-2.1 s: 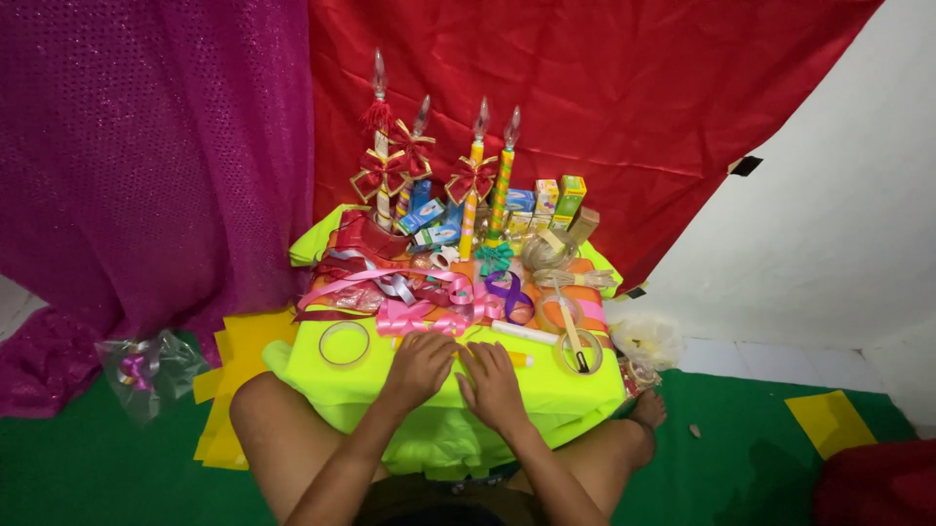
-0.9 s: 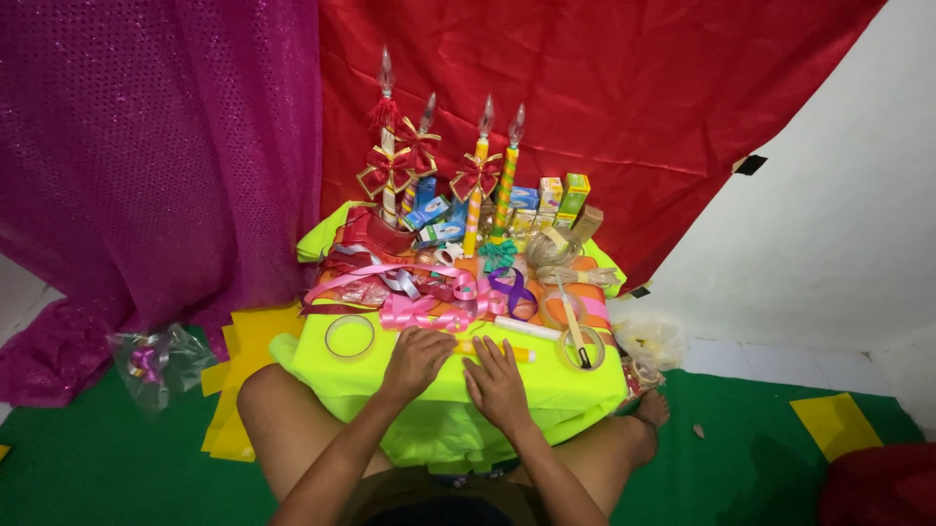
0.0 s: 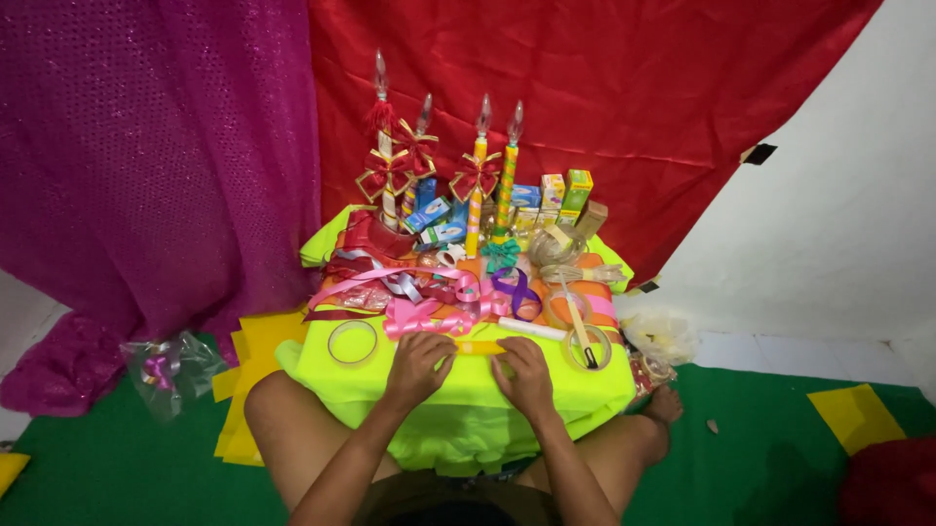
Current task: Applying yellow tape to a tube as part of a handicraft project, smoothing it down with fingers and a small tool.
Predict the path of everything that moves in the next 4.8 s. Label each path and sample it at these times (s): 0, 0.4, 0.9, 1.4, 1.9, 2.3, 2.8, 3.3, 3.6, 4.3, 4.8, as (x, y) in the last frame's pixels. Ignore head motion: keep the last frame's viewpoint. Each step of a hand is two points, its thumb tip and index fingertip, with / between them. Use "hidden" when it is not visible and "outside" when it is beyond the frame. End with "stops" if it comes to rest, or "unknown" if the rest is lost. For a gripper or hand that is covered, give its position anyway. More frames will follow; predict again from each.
curled pink ribbon bow: (440, 317) (440, 317) (440, 317) (440, 310) (478, 268) (476, 279) stops
left hand: (453, 355)/(456, 352) (456, 356)/(467, 339) (448, 350)/(462, 342) (449, 355)/(446, 339) (447, 353)/(443, 351) (446, 352)/(440, 348) (446, 355)/(448, 341) (445, 353)/(450, 345) (467, 357)/(477, 337) (467, 353)/(483, 348) (468, 353)/(482, 349)
right hand: (492, 358)/(495, 358) (518, 346)/(527, 335) (509, 352)/(510, 338) (463, 325)/(439, 310) (500, 251)/(495, 239) (492, 281)/(487, 252) (496, 342)/(496, 333) (507, 353)/(500, 343) (509, 352)/(503, 344) (505, 364)/(495, 338) (515, 346)/(511, 349)

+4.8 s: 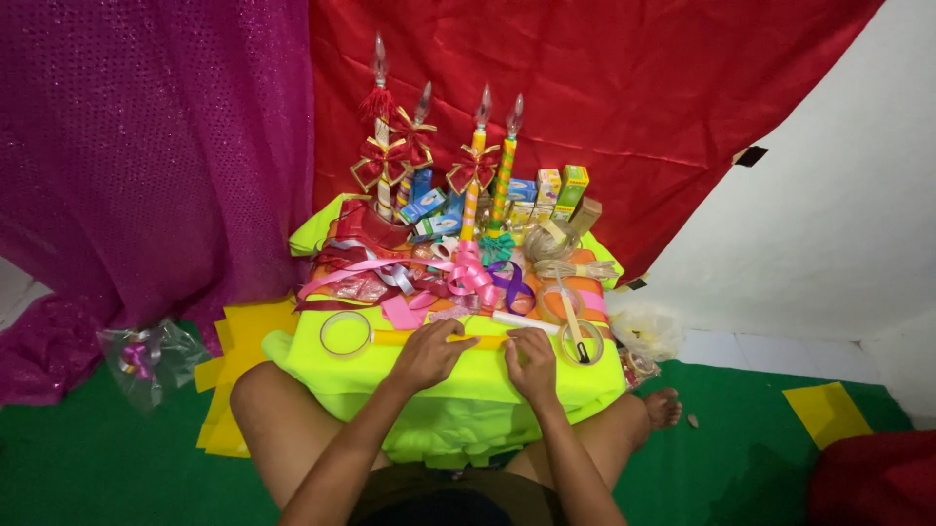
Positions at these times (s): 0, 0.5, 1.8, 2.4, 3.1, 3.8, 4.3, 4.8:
yellow tape roll: (345, 333) (345, 333) (346, 331) (413, 342) (471, 342) (473, 355) (492, 356) (506, 348)
left hand: (461, 346)/(476, 343) (462, 347)/(474, 345) (372, 334)/(357, 322) (402, 360)/(405, 355) (456, 360)/(452, 346) (463, 363)/(472, 339) (471, 352)/(484, 341) (480, 359)/(481, 339)
right hand: (509, 340)/(504, 342) (514, 334)/(508, 340) (505, 341)/(502, 330) (513, 345)/(515, 323) (478, 344)/(480, 332) (479, 360)/(479, 342) (517, 339)/(486, 330) (509, 332)/(504, 334)

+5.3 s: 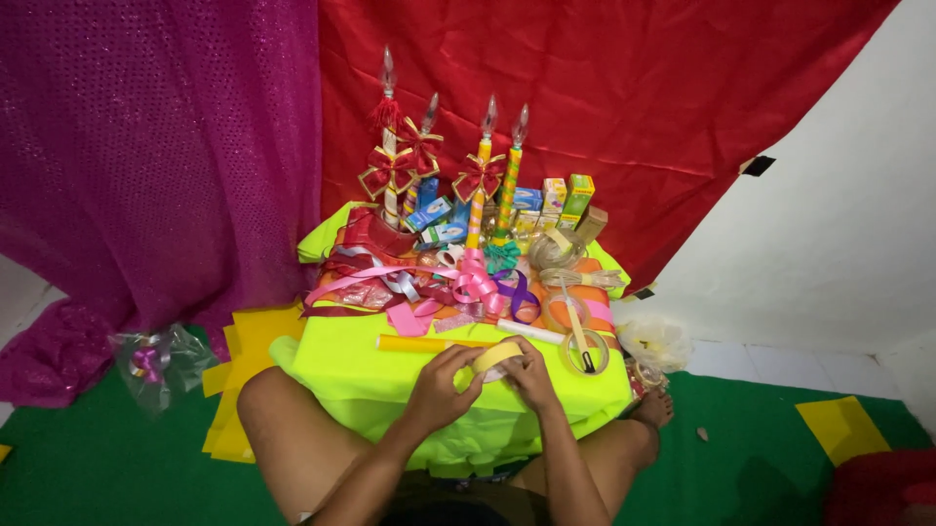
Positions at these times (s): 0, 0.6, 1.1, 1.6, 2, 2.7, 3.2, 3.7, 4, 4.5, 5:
left hand: (482, 373)/(485, 351) (486, 383)/(489, 365) (493, 380)/(487, 373) (489, 376)/(487, 368) (465, 357)/(472, 350) (466, 353)/(472, 348) stops
right hand: (498, 358)/(499, 347) (526, 354)/(505, 366) (528, 352)/(511, 364) (525, 352)/(510, 361) (484, 368)/(495, 373) (475, 374)/(483, 377) (475, 374)/(484, 378) (476, 374)/(487, 379) stops

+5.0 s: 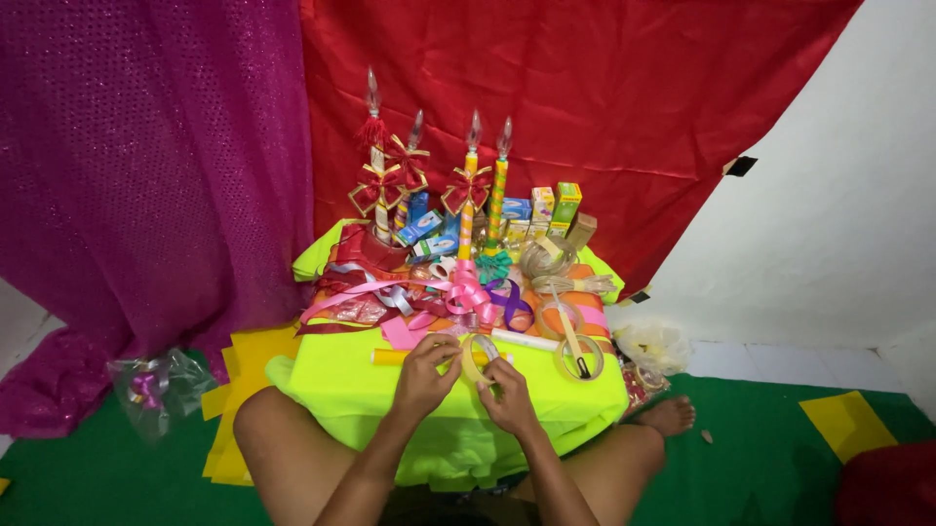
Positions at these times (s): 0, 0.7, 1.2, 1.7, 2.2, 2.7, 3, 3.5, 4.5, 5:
yellow tape roll: (480, 361) (486, 369) (483, 379) (485, 380) (486, 381) (489, 382) (491, 384) (477, 372) (493, 358) (481, 382)
cream and black craft knife: (572, 340) (572, 340) (572, 340) (572, 340) (572, 340) (572, 340) (572, 340) (572, 340) (550, 323) (516, 335)
left hand: (460, 356)/(461, 352) (454, 360)/(460, 356) (463, 375)/(462, 370) (462, 374)/(461, 376) (461, 374)/(461, 377) (465, 376)/(466, 377) (463, 384)/(467, 389) (462, 394)/(451, 395) (480, 380)/(472, 383) (472, 397)/(454, 403)
right hand: (477, 379)/(486, 386) (500, 372)/(498, 391) (496, 370)/(500, 396) (500, 365)/(496, 393) (498, 366)/(492, 390) (505, 365)/(489, 384) (505, 365)/(503, 391) (508, 359)/(506, 348) (540, 349)/(538, 356) (491, 368)/(513, 378)

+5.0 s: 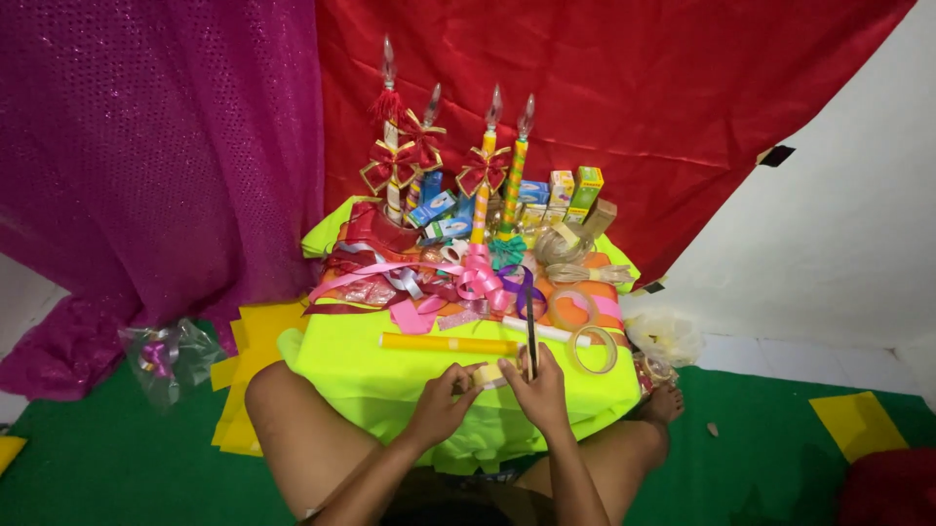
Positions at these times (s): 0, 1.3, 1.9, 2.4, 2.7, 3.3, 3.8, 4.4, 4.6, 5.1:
yellow tape roll: (491, 374) (486, 378) (487, 377) (489, 373) (492, 368) (483, 324) (492, 316) (496, 326) (495, 327) (469, 321)
cream and black craft knife: (529, 327) (508, 344) (513, 343) (523, 337) (529, 328) (525, 388) (518, 390) (515, 392) (513, 392) (510, 401)
left hand: (481, 388)/(463, 393) (463, 384)/(464, 373) (466, 383)/(469, 372) (471, 383)/(476, 374) (475, 377)/(482, 373) (469, 346)/(468, 349) (474, 341)/(473, 343) (477, 351)/(475, 355) (476, 352)/(472, 356) (449, 346)/(448, 348)
right hand: (501, 360)/(524, 371) (485, 371)/(499, 372) (487, 370)/(500, 371) (495, 362)/(503, 362) (501, 354)/(516, 368) (534, 407)/(524, 410) (522, 405)/(521, 402) (518, 408)/(517, 406) (517, 410)/(517, 406) (514, 419)/(514, 414)

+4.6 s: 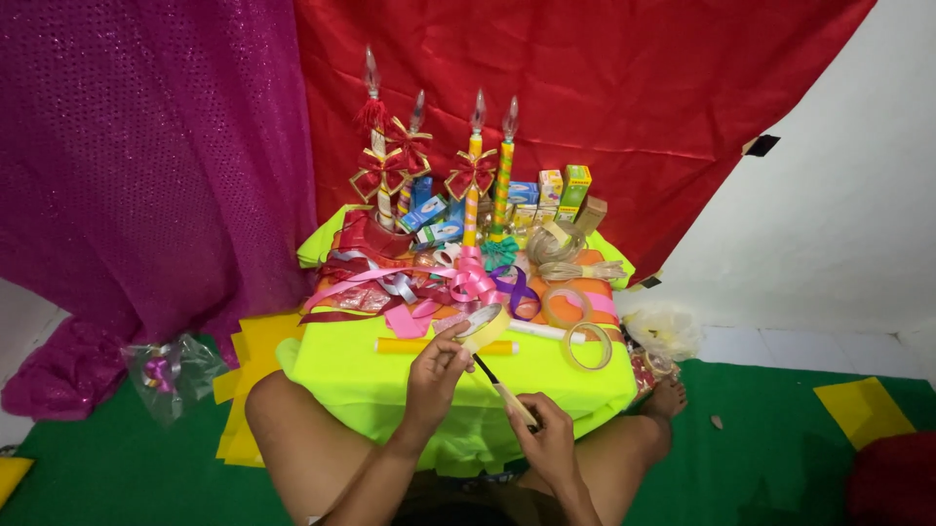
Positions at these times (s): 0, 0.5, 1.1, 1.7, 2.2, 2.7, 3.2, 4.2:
yellow tape roll: (484, 327) (458, 322) (448, 340) (356, 321) (338, 334) (334, 340) (333, 341) (478, 387)
cream and black craft knife: (506, 392) (503, 401) (481, 415) (528, 394) (545, 326) (546, 336) (541, 337) (509, 356)
left hand: (466, 353)/(463, 357) (439, 349)/(439, 350) (431, 366)/(431, 376) (351, 349)/(348, 354) (362, 363)/(352, 350) (355, 373)/(352, 365) (350, 373)/(350, 368) (469, 410)/(460, 402)
right hand: (510, 409)/(510, 405) (508, 418)/(508, 413) (489, 431)/(487, 430) (528, 411)/(529, 404) (547, 347)/(548, 340) (540, 358)/(551, 341) (539, 358)/(546, 340) (487, 371)/(491, 358)

